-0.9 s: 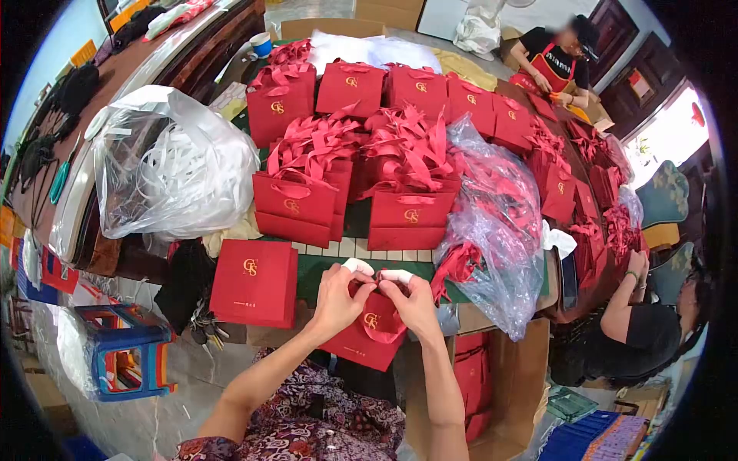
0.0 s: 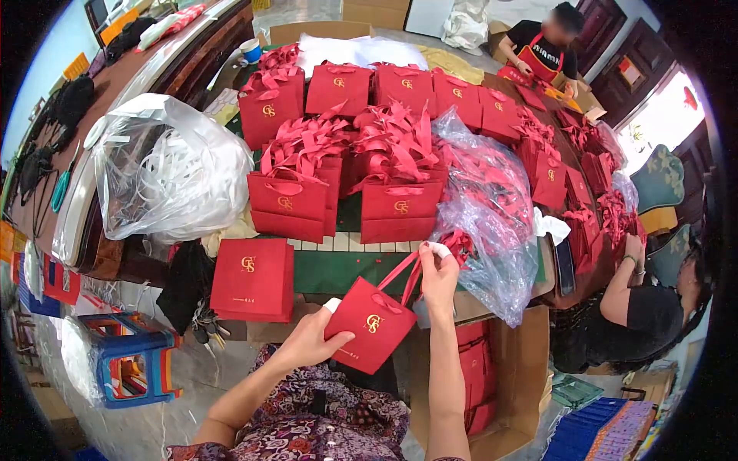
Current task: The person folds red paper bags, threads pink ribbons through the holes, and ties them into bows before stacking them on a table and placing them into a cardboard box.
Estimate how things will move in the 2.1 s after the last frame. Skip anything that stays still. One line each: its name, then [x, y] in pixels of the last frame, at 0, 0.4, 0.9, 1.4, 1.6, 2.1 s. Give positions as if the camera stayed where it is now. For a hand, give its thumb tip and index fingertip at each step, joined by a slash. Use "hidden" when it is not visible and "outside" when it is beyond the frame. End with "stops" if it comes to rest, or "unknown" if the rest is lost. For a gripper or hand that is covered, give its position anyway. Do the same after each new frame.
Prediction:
red paper gift bag with gold logo: [369, 325] [344, 295] [345, 309] [356, 316] [358, 318] [364, 319]
pink ribbon: hidden hidden [434, 268] [428, 274] [416, 283] [414, 283]
left hand: [355, 336]/[349, 306] [335, 322]/[326, 288] [375, 364]/[374, 319] [359, 304]/[366, 279] [363, 303]/[368, 283] [367, 304]/[377, 289]
right hand: [424, 245]/[422, 245] [375, 290]/[377, 269] [427, 299]/[422, 291] [405, 314]/[406, 306] [382, 313]/[388, 304] [384, 302]/[390, 298]

